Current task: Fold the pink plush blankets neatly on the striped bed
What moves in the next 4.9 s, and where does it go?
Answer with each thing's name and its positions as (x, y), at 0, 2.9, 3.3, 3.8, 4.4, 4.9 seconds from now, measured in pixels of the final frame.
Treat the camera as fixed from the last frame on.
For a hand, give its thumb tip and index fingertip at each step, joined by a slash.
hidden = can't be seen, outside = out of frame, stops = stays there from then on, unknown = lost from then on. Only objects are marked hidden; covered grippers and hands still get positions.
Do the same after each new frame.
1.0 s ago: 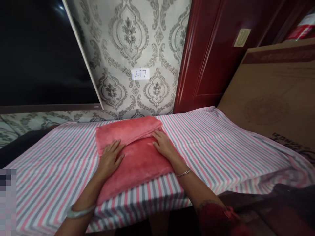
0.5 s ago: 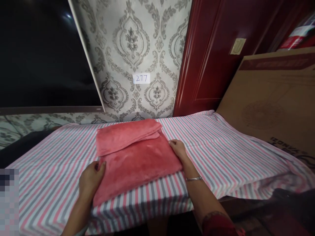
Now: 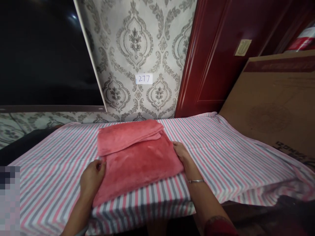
left hand: (105, 162)/(104, 166) (100, 145)/(102, 147) (102, 145)/(103, 148) (104, 162)/(102, 171) (106, 187)/(99, 193) (101, 191)/(96, 188)

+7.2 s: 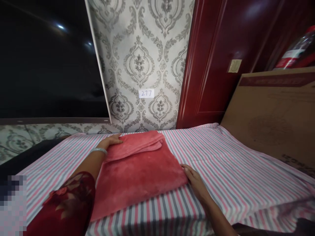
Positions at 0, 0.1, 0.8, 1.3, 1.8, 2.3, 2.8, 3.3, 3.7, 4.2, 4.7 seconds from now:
left hand: (124, 141)/(122, 136) (124, 141)/(122, 137) (115, 197)/(120, 188) (103, 185)/(104, 189) (106, 171)/(105, 169) (106, 175)/(111, 172) (112, 172)/(110, 161) (112, 187)/(105, 168) (94, 201)/(95, 194) (105, 210)/(104, 186) (89, 189)/(91, 180)
right hand: (184, 167)/(178, 166) (184, 167)/(178, 165) (180, 163)/(167, 161) (182, 157)/(174, 163) (178, 154)/(178, 145) (175, 156)/(172, 159) (170, 158)/(171, 148) (171, 166)/(172, 153) (181, 171)/(183, 163) (179, 177)/(183, 163) (174, 179)/(175, 169)

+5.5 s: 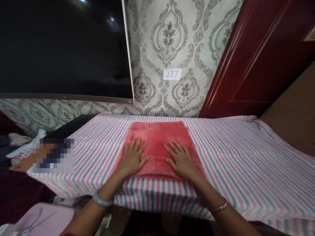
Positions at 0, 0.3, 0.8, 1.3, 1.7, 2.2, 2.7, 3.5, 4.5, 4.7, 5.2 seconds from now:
left hand: (148, 155)/(147, 141) (148, 158)/(146, 145) (153, 142)/(150, 133) (150, 133)/(146, 127) (154, 130)/(152, 124) (150, 128)/(148, 124) (139, 122)/(137, 122) (134, 120)/(133, 123) (155, 130)/(152, 124) stops
right hand: (165, 157)/(163, 144) (166, 158)/(165, 147) (163, 139)/(165, 132) (162, 137)/(165, 130) (164, 125)/(166, 123) (171, 126)/(173, 124) (171, 127)/(172, 126) (171, 127)/(172, 126) (172, 126)/(174, 124) (176, 133)/(178, 129) (176, 166)/(175, 147)

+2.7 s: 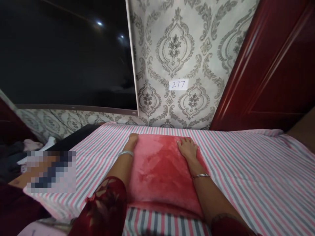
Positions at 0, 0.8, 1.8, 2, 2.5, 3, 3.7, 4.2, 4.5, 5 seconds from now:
left hand: (144, 134)/(142, 134) (139, 132)/(138, 135) (161, 144)/(158, 136) (162, 144)/(158, 136) (161, 144)/(158, 137) (157, 177)/(159, 160) (147, 193)/(158, 177) (166, 195)/(175, 182) stops
right hand: (179, 141)/(180, 139) (178, 141)/(180, 139) (180, 141)/(182, 137) (185, 150)/(187, 144) (186, 196)/(185, 169) (207, 207)/(197, 183) (221, 197)/(218, 191) (221, 206)/(215, 204) (215, 199)/(208, 192) (212, 206)/(206, 189)

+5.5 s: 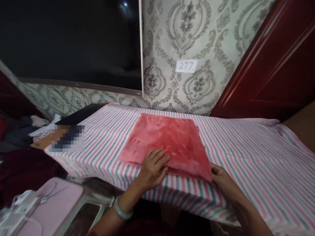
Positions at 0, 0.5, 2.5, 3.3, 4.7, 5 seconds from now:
pink plush blanket: (168, 144) (169, 146) (164, 143) (163, 147) (160, 144) (165, 142)
left hand: (163, 165)/(168, 158) (126, 155)/(124, 156) (169, 121)/(166, 117) (167, 123)/(165, 118) (143, 120)/(141, 116) (132, 133)/(133, 129)
right hand: (200, 174)/(196, 168) (199, 172)/(201, 172) unknown

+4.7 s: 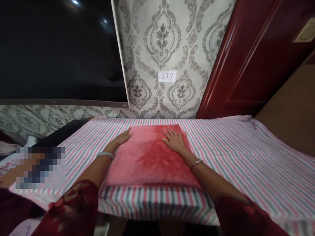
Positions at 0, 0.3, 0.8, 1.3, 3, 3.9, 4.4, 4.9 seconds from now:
pink plush blanket: (153, 155) (156, 153) (156, 153) (156, 154) (167, 164) (161, 167) stops
left hand: (133, 132)/(130, 128) (121, 150)/(122, 144) (115, 179)/(122, 162) (110, 180)/(119, 168) (133, 119)/(132, 120) (142, 134)/(140, 129) (132, 143)/(129, 138) (135, 139)/(131, 137)
right hand: (163, 138)/(164, 131) (173, 159)/(168, 146) (200, 178)/(188, 159) (206, 182)/(189, 167) (200, 114)/(196, 115) (170, 139)/(169, 132) (198, 148)/(194, 143) (194, 149)/(192, 144)

